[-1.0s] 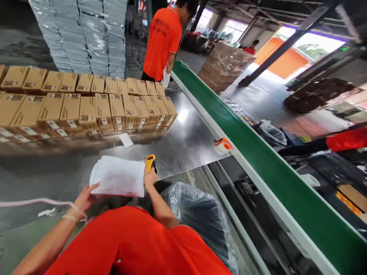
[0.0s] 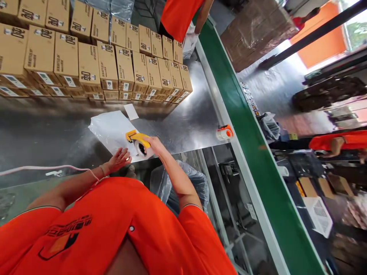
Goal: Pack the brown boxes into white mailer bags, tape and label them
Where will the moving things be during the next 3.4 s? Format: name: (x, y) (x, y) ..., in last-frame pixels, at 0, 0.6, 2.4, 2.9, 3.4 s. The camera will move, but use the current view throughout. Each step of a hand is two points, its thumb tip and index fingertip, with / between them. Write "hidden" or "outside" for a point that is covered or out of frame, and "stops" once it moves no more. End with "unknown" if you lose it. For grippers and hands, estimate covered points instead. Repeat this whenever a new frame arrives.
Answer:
white mailer bag parcel: (118, 134) (135, 121) (123, 122) (117, 135) (107, 143)
yellow tape dispenser: (138, 142) (151, 156) (162, 141) (158, 140) (158, 140)
left hand: (124, 159)/(129, 160) (128, 136)/(122, 125) (104, 118)/(97, 117) (98, 142)/(97, 142) (83, 144)/(74, 144)
right hand: (142, 134)/(145, 140) (156, 162)/(156, 164) (157, 144)/(160, 146) (103, 142)/(102, 131) (134, 118)/(136, 117)

